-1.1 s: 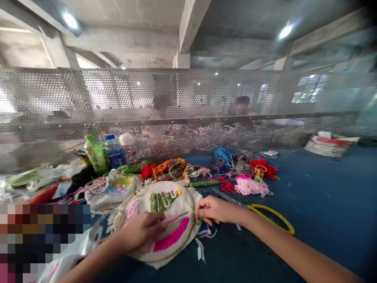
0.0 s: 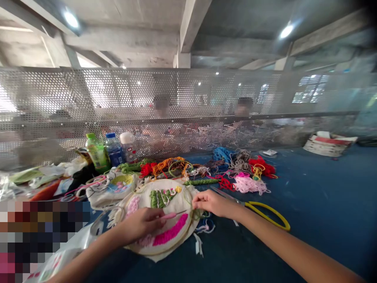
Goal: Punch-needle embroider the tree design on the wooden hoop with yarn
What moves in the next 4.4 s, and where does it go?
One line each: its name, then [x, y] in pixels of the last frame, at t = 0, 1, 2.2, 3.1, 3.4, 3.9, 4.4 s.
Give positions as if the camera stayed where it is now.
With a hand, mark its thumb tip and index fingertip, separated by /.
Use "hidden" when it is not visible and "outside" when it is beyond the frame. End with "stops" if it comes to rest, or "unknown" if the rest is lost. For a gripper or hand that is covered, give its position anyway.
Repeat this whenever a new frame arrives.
pink punch needle: [170, 215] [164, 208] [170, 197] [190, 192] [185, 206] [185, 206] [189, 212]
left hand: [167, 221]/[158, 229] [156, 207]/[152, 213] [158, 196]/[155, 210] [117, 165]/[111, 183] [137, 173]/[139, 185] [177, 185]/[178, 195] [195, 215]/[195, 213]
right hand: [192, 207]/[195, 212] [198, 199]/[198, 203] [194, 190]/[189, 184] [200, 196]/[202, 200] [198, 188]/[192, 179] [200, 181]/[195, 179] [210, 174]/[205, 171]

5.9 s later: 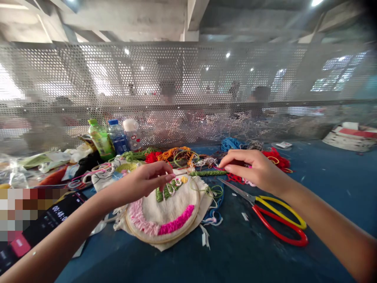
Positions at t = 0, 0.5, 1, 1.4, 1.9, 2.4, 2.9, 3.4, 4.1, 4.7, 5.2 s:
pink punch needle: [177, 172] [175, 185] [173, 182] [176, 182] [177, 182] [178, 182] [180, 183] [180, 183] [180, 184] [177, 179] [181, 188]
thin wire threader: [214, 167] [211, 177] [222, 169] [221, 172] [224, 169] [224, 172] [222, 171] [223, 172] [206, 179] hidden hidden
left hand: [173, 177]/[172, 182] [178, 184]/[177, 190] [175, 182]/[173, 188] [177, 183]/[176, 189] [178, 182]/[176, 188] [179, 183]/[176, 189] [182, 184]/[178, 191] [182, 184]/[178, 190] [182, 186]/[179, 186] [177, 184]/[176, 179] [181, 193]/[181, 189]
right hand: [226, 167]/[222, 172] [222, 175]/[218, 182] [235, 168]/[232, 173] [233, 171]/[231, 176] [235, 167]/[233, 172] [238, 169]/[234, 174] [235, 170]/[232, 176] [237, 170]/[233, 176] [214, 184]/[210, 183] [216, 178]/[220, 185] [204, 191]/[210, 201]

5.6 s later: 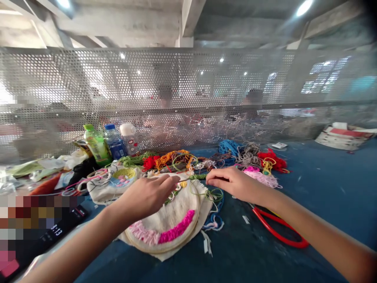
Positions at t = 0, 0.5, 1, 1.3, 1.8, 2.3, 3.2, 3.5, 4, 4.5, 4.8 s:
pink punch needle: [177, 182] [179, 190] [181, 199] [183, 201] [184, 204] [185, 202] [178, 189] [179, 189] [181, 192] [184, 194] [176, 185]
green yarn strand: [202, 188] [199, 193] [198, 196] [198, 197] [197, 197] [197, 195] [198, 192] [194, 192] [197, 192] [194, 195] [192, 189]
left hand: [172, 189]/[176, 183] [172, 194]/[174, 197] [175, 203]/[176, 204] [180, 207]/[180, 207] [184, 211]/[181, 211] [184, 211]/[181, 207] [174, 195]/[175, 194] [174, 197]/[175, 194] [170, 198]/[179, 191] [174, 201]/[181, 196] [183, 181]/[185, 184]
right hand: [209, 182]/[206, 187] [202, 194]/[200, 199] [199, 204]/[197, 209] [198, 202]/[198, 207] [199, 203]/[197, 210] [199, 202]/[197, 208] [201, 194]/[196, 197] [199, 193]/[192, 193] [200, 193]/[201, 198] [196, 197]/[196, 201] [191, 197]/[187, 195]

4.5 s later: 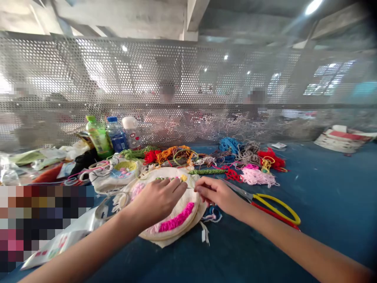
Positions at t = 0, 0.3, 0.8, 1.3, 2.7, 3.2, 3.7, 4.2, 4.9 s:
pink punch needle: [185, 186] [179, 176] [181, 180] [155, 170] [175, 200] [174, 200] [173, 198] [173, 204] [176, 211]
green yarn strand: [195, 186] [193, 180] [198, 187] [198, 187] [208, 187] [207, 187] [205, 185] [203, 187] [204, 192]
left hand: [175, 192]/[182, 188] [185, 173]/[187, 176] [186, 152]/[191, 149] [166, 149]/[172, 151] [198, 182]/[205, 189] [196, 181]/[203, 188] [194, 181]/[200, 188] [199, 189]/[202, 194] [202, 192]/[201, 198]
right hand: [197, 189]/[196, 193] [192, 188]/[188, 187] [175, 238]/[176, 255] [211, 190]/[208, 196] [219, 172]/[216, 174] [225, 167]/[222, 170] [225, 166]/[223, 168] [209, 181]/[205, 185] [203, 180]/[208, 192]

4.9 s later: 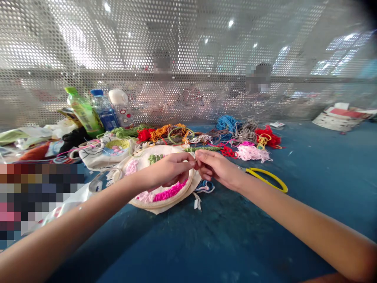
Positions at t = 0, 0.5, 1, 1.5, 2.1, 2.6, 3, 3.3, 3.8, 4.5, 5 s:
green yarn strand: [196, 164] [198, 161] [194, 163] [195, 160] [192, 164] [193, 164] [188, 163] [188, 163] [187, 162] [188, 163] [190, 168]
left hand: [194, 164]/[193, 170] [188, 167]/[189, 174] [189, 171]/[186, 174] [182, 166]/[185, 157] [186, 171]/[182, 171] [182, 169]/[180, 170] [181, 169]/[175, 169] [180, 169]/[173, 171] [179, 172]/[172, 174] [179, 172]/[173, 172] [182, 178]/[179, 179]
right hand: [196, 152]/[201, 165] [204, 155]/[203, 158] [194, 163]/[195, 170] [200, 160]/[203, 166] [194, 168]/[196, 174] [197, 165]/[198, 170] [188, 167]/[194, 172] [188, 167]/[193, 172] [189, 170]/[192, 173] [190, 169]/[192, 173] [191, 175]/[192, 180]

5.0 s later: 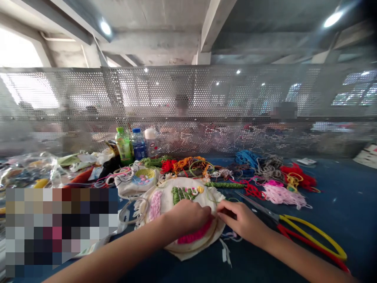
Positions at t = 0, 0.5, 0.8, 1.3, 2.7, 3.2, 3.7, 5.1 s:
pink punch needle: hidden hidden hidden hidden hidden [188, 205] [190, 201] [203, 198]
thin wire threader: hidden hidden hidden hidden hidden [196, 258] [199, 239] hidden
left hand: [207, 217]/[203, 217] [204, 205]/[196, 207] [210, 215]/[202, 217] [210, 208]/[200, 211] [206, 209]/[202, 214] [188, 169]/[193, 175] [188, 166]/[192, 172] [199, 173]/[196, 196]
right hand: [217, 214]/[218, 220] [225, 202]/[226, 209] [221, 212]/[219, 218] [228, 205]/[228, 213] [214, 212]/[219, 219] [205, 246]/[186, 232] [201, 244]/[199, 250] [216, 226]/[217, 231]

